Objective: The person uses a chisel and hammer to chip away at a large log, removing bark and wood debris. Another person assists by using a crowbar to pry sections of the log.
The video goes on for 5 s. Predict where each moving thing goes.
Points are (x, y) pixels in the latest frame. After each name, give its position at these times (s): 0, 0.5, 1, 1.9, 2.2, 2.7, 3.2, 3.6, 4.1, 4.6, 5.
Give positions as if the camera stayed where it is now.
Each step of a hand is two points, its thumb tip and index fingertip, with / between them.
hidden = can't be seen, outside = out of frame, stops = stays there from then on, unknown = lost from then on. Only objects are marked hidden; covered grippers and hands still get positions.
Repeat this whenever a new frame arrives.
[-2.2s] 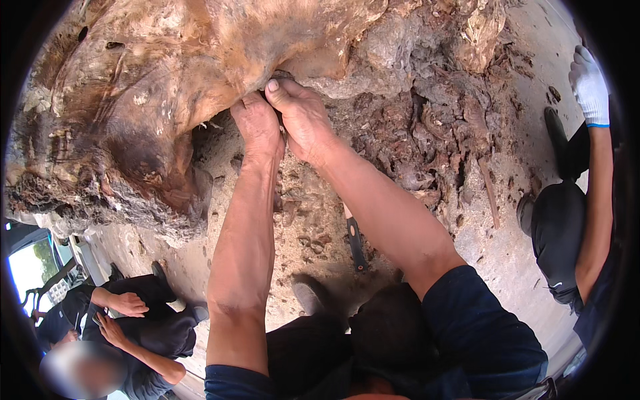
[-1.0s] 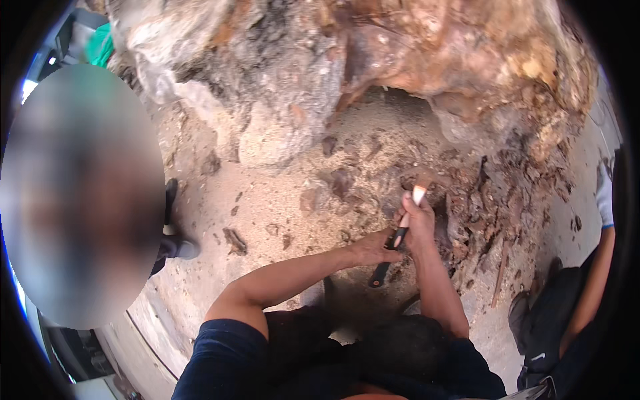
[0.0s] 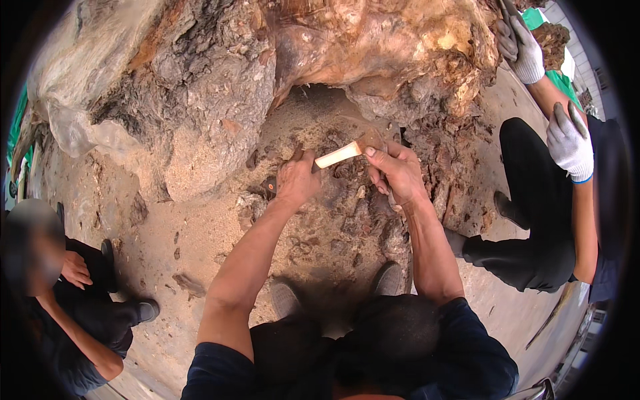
claw hammer with pale handle and black grip: (326, 160) (330, 123) (338, 120) (332, 130) (327, 119) (319, 116) (313, 103) (312, 110) (302, 133) (317, 118) (320, 118)
left hand: (315, 171)/(311, 158) (318, 138)/(308, 129) (331, 132)/(323, 123) (315, 144)/(310, 137) (303, 131)/(302, 119) (289, 127)/(293, 113) (279, 109)/(281, 95) (277, 118)/(283, 106) (277, 149)/(277, 145) (279, 127)/(288, 119) (285, 129)/(291, 120)
right hand: (369, 148)/(365, 154) (353, 122)/(357, 135) (354, 126)/(361, 128) (361, 112)/(366, 123) (358, 119)/(361, 128) (350, 119)/(353, 134) (341, 116)/(337, 134) (339, 118)/(338, 137) (322, 115)/(324, 127) (348, 125)/(344, 138) (348, 117)/(350, 133)

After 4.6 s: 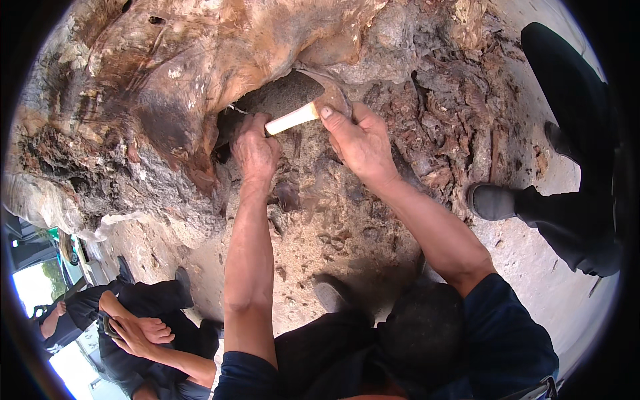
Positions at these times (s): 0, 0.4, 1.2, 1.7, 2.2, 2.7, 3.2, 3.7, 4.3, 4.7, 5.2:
claw hammer with pale handle and black grip: (280, 124) (282, 121) (292, 125) (285, 125) (329, 165) (365, 126) (365, 110) (340, 114) (331, 113) stops
left hand: (261, 135)/(267, 121) (269, 133)/(272, 120) (287, 131)/(286, 127) (280, 137)/(277, 134) (328, 171)/(327, 165) (368, 136)/(368, 133) (374, 142)/(374, 142) (361, 138)/(363, 139) (369, 143)/(363, 131) (371, 145)/(365, 132) (370, 143)/(355, 129)
right hand: (323, 114)/(329, 128) (320, 103)/(335, 118) (320, 103)/(338, 110) (317, 90)/(330, 103) (358, 145)/(364, 139) (354, 107)/(355, 109) (332, 104)/(345, 101) (321, 105)/(340, 100) (317, 110)/(336, 106) (321, 115)/(337, 109) (321, 120)/(336, 115)

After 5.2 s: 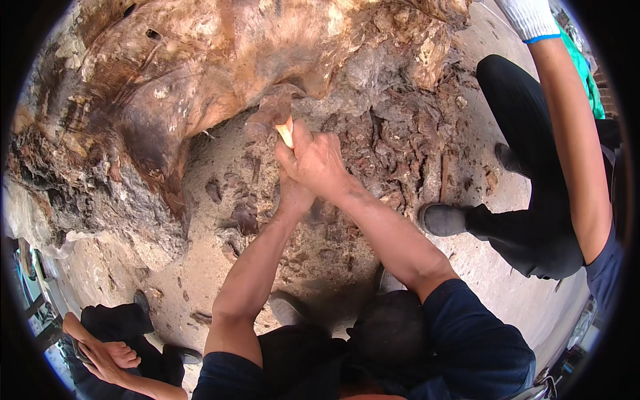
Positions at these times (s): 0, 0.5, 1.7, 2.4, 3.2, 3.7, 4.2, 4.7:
claw hammer with pale handle and black grip: (289, 145) (293, 153) (288, 146) (312, 194) (360, 178) (363, 177) (364, 173) (355, 173)
left hand: (326, 169)/(313, 155) (328, 170)/(312, 155) (322, 160)/(311, 149) (328, 226)/(330, 215) (296, 132)/(277, 119) (306, 97)/(313, 100) (313, 137)/(303, 121) (293, 87)/(302, 104)
right hand: (283, 148)/(297, 143) (285, 148)/(298, 144) (281, 141)/(294, 138) (300, 184)/(307, 179) (347, 162)/(349, 172) (351, 160)/(352, 171) (351, 157)/(353, 168) (341, 161)/(345, 170)

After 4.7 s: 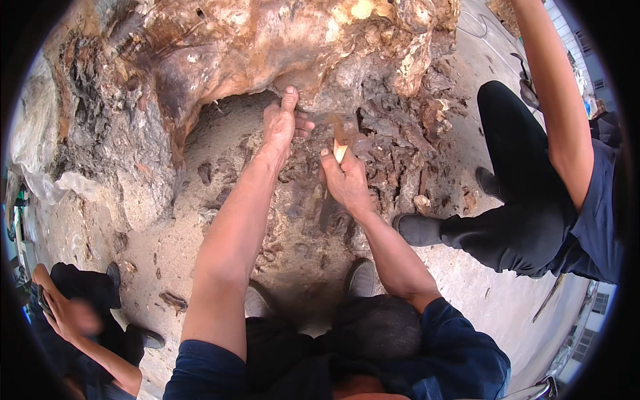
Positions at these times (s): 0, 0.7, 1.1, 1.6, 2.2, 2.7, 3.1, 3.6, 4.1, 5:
claw hammer with pale handle and black grip: (336, 167) (327, 175) (335, 172) (296, 153) (267, 134) (271, 135) (276, 167) (268, 146) (273, 141) (309, 185)
left hand: (293, 85)/(299, 104) (285, 99)/(292, 106) (274, 132)/(275, 119) (297, 183)/(291, 178) (274, 154)/(274, 150) (276, 165)/(276, 169) (275, 208)/(277, 216) (274, 171)/(272, 175) (286, 172)/(284, 172) (272, 118)/(271, 125)
right hand: (325, 154)/(327, 164) (316, 161)/(324, 170) (320, 161)/(327, 173) (289, 136)/(289, 142) (262, 129)/(276, 123) (264, 131)/(276, 128) (273, 158)/(279, 163) (266, 141)/(280, 136) (271, 138)/(284, 134) (303, 184)/(311, 179)

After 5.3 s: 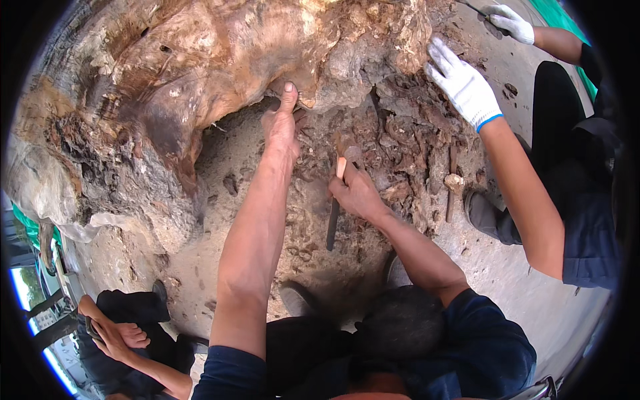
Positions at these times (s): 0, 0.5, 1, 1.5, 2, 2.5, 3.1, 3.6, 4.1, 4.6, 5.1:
claw hammer with pale handle and black grip: (338, 182) (322, 180) (273, 149) (269, 142) (279, 139) (316, 189) (320, 187) (312, 181) (266, 152) (261, 136) (279, 135)
left hand: (290, 85)/(291, 98) (278, 96)/(292, 102) (289, 170)/(285, 169) (282, 156)/(282, 155) (294, 179)/(294, 184) (289, 171)/(281, 170) (271, 138)/(249, 128) (266, 93)/(243, 87) (268, 176)/(257, 152) (257, 149)/(253, 133) (287, 157)/(279, 159)
right hand: (336, 179)/(336, 178) (316, 174)/(325, 165) (269, 148)/(284, 140) (265, 143)/(280, 132) (275, 146)/(285, 147) (310, 185)/(313, 184) (315, 186)/(316, 190) (310, 177)/(311, 179) (265, 151)/(266, 152) (259, 131)/(258, 142) (272, 134)/(271, 141)

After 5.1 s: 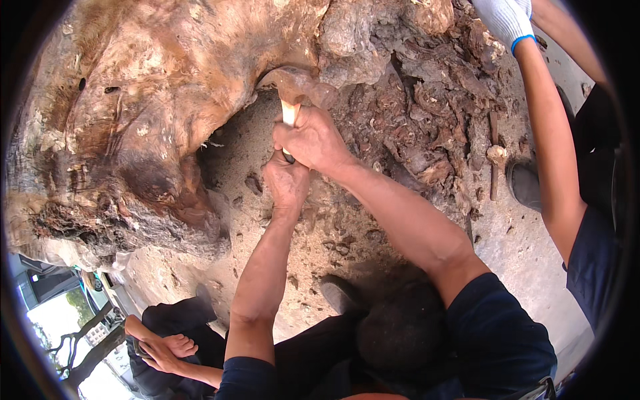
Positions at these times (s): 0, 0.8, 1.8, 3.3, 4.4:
claw hammer with pale handle and black grip: (289, 127) (262, 136) (303, 173) (364, 209) (280, 136)
left hand: (303, 149)/(296, 151) (261, 141)/(253, 131) (302, 174)/(281, 152) (343, 223)/(344, 206) (263, 140)/(272, 139)
right hand: (279, 129)/(280, 137) (254, 127)/(257, 134) (295, 151)/(297, 161) (416, 199)/(407, 198) (288, 146)/(291, 148)

